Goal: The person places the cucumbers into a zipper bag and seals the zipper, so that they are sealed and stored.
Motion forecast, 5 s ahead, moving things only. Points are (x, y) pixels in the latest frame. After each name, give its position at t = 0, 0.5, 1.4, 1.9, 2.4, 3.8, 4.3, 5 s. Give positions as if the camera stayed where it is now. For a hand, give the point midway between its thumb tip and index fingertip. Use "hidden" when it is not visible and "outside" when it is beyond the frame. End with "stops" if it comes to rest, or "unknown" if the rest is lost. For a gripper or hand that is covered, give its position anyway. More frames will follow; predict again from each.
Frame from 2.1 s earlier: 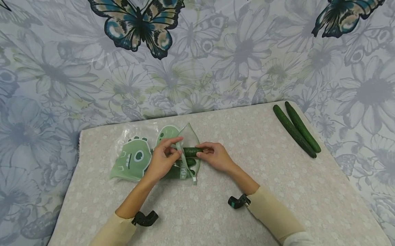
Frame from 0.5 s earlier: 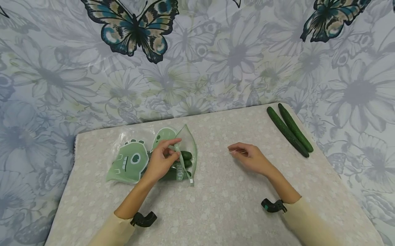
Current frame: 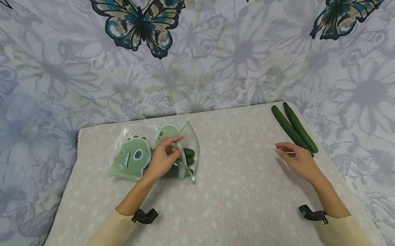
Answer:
green cucumber: (291, 131) (291, 131) (291, 132) (291, 131) (294, 126) (284, 124) (274, 126) (256, 133)
right hand: (271, 149) (291, 147) (300, 150) (299, 148) (301, 140) (303, 136) (297, 136) (280, 139)

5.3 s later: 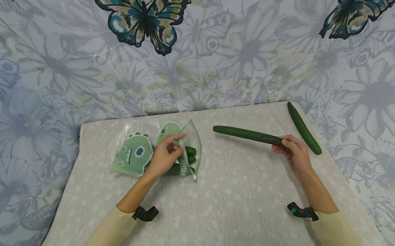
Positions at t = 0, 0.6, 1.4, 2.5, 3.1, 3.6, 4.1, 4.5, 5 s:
green cucumber: (250, 135) (236, 136) (210, 140) (186, 139) (185, 139) (185, 139) (186, 143) stops
right hand: (275, 140) (261, 138) (235, 138) (205, 136) (190, 137) (185, 138) (189, 144) (191, 144) (234, 147)

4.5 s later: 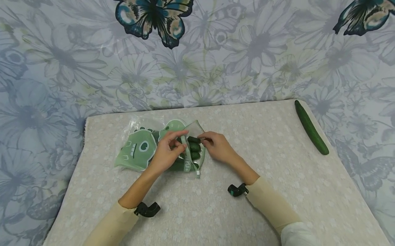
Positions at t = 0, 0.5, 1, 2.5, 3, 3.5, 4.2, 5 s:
green cucumber: (310, 128) (310, 128) (310, 128) (315, 128) (319, 122) (309, 119) (292, 119) (265, 124)
right hand: (196, 140) (239, 144) (293, 145) (319, 142) (330, 131) (327, 130) (311, 132) (290, 133)

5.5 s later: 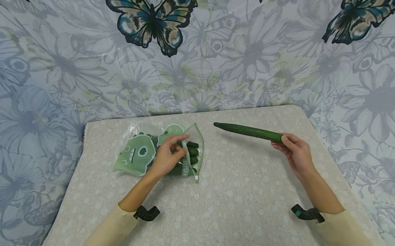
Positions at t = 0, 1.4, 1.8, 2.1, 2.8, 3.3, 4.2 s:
green cucumber: (250, 131) (207, 138) (194, 136) (191, 137) (191, 136) (191, 136) (158, 130)
right hand: (274, 136) (230, 138) (218, 137) (210, 136) (196, 135) (196, 136) (195, 139)

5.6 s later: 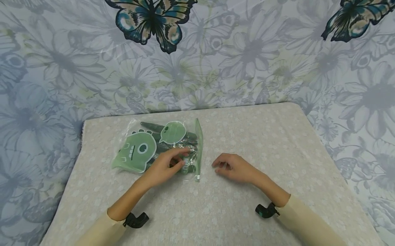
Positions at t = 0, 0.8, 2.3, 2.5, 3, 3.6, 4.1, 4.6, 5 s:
left hand: (183, 157) (174, 178) (185, 171) (185, 169) (185, 167) (183, 166) (184, 166) stops
right hand: (210, 169) (194, 180) (189, 167) (189, 166) (190, 163) stops

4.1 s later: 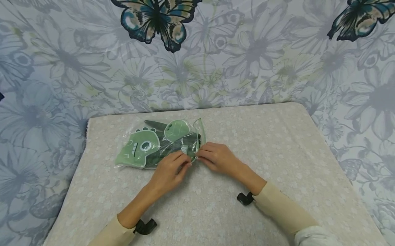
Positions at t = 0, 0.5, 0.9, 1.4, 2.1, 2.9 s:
right hand: (192, 158) (191, 159) (193, 159) (197, 152) (200, 141) (200, 129)

